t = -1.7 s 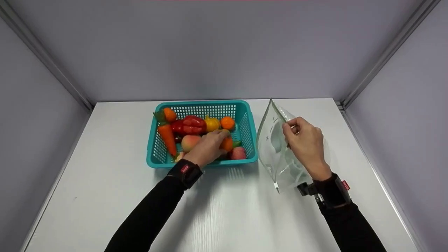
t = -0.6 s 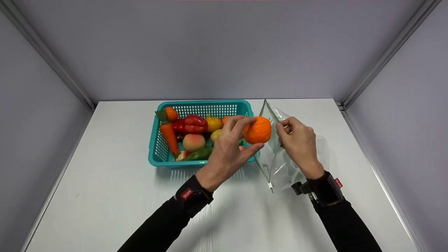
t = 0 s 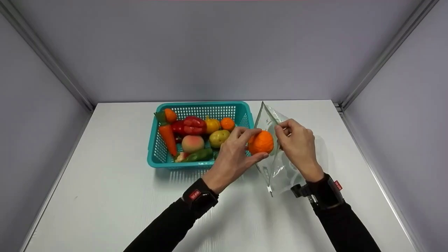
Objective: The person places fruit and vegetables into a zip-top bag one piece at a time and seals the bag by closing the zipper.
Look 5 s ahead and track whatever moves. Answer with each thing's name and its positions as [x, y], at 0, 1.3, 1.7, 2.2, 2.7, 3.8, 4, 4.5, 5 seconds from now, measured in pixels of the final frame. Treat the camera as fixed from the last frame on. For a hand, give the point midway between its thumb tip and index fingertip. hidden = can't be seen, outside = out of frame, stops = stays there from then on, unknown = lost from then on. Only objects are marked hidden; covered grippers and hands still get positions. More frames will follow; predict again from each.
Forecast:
small pink peach: [238, 154] [238, 154] [238, 154] [241, 154] [241, 153] [238, 136] [237, 132] [249, 124] [262, 131]
left hand: [264, 143] [237, 137] [242, 139] [242, 144] [240, 154] [239, 133] [239, 130] [249, 123] [262, 130]

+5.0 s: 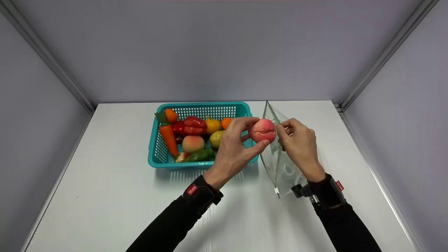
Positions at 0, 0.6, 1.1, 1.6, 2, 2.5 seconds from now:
clear zip-top bag: [283, 153] [284, 154] [282, 153] [282, 150] [280, 144] [278, 142]
small pink peach: [262, 131] [268, 144] [268, 151] [296, 162] [286, 161] [280, 160]
left hand: [262, 130] [269, 144] [265, 144] [253, 152] [245, 140] [247, 136]
right hand: [277, 128] [277, 129] [279, 127] [281, 129] [298, 128] [297, 123]

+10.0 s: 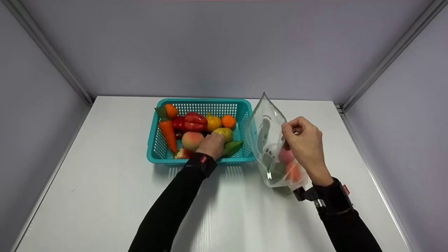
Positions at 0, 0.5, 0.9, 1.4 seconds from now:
pointed green vegetable: [230, 148] [232, 148] [230, 149] [228, 137]
left hand: [223, 148] [223, 148] [224, 148] [222, 138]

